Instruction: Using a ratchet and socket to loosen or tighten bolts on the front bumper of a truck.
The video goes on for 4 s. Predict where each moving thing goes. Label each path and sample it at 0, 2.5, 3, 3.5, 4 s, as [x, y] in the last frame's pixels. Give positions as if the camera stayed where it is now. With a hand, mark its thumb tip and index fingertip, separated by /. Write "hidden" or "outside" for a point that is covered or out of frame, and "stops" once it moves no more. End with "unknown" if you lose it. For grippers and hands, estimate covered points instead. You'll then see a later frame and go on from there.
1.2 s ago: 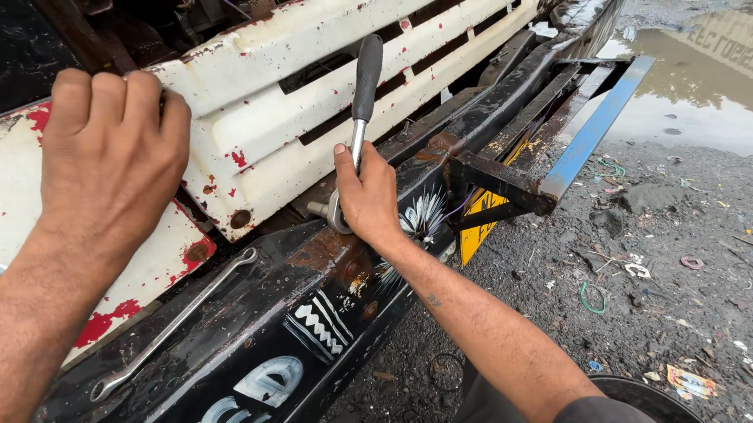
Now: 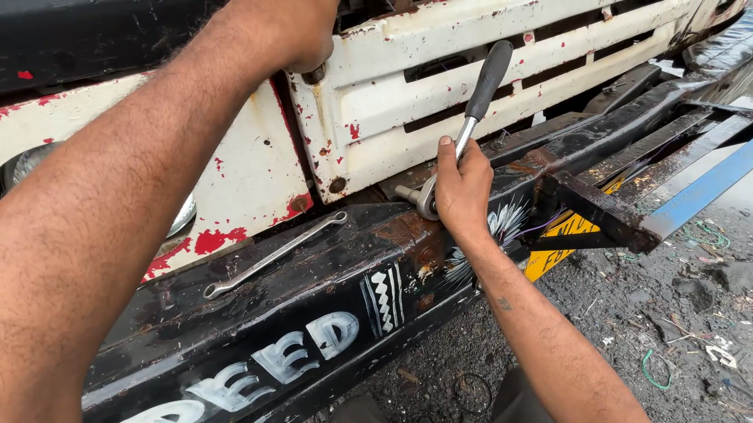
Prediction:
ratchet wrench with black grip and socket: [468, 127] [490, 134] [493, 135] [496, 141] [501, 133]
right hand: [445, 141]/[442, 161] [465, 153]/[458, 173] [468, 150]/[462, 175] [472, 152]/[463, 172] [476, 147]/[470, 161]

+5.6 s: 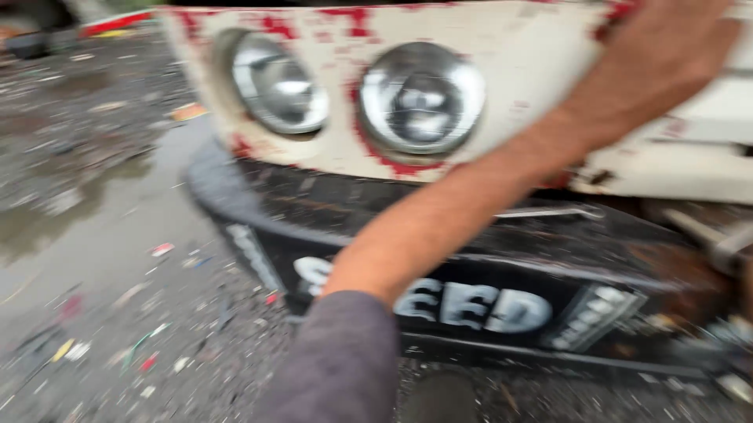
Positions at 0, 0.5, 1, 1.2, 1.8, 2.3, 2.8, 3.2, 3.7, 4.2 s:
left hand: [698, 50]/[698, 43] [681, 40]/[684, 26] [696, 41]/[711, 16] [688, 37]/[705, 21] [695, 39]/[710, 13] [705, 31]/[713, 7] [694, 83]/[673, 98] [715, 70]/[694, 91] outside [740, 42]/[731, 67]

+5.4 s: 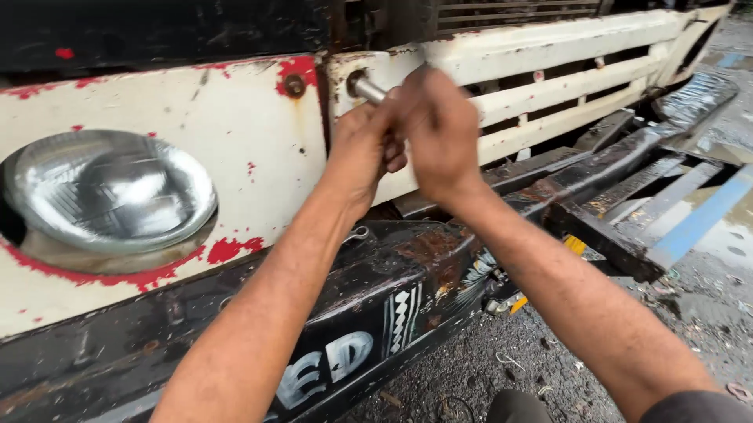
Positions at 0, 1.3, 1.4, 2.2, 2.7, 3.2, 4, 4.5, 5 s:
ratchet wrench with black grip and socket: [419, 76] [462, 45] [407, 57] [435, 61] [349, 111] [344, 157] [478, 47] [490, 60] [536, 54]
left hand: [397, 103]/[401, 121] [389, 89]/[392, 120] [390, 96]/[392, 122] [391, 93]/[395, 117] [388, 99]/[393, 118] [392, 109]/[395, 123] [394, 90]/[399, 118] [402, 98]/[406, 128] [408, 118]/[403, 77]
right hand: [410, 86]/[409, 102] [442, 49]/[425, 77] [398, 80]/[405, 100] [418, 75]/[408, 94] [375, 103]/[379, 108] [359, 131]/[377, 131] [458, 44]/[438, 76] [471, 60]/[448, 85] [532, 67]/[495, 105]

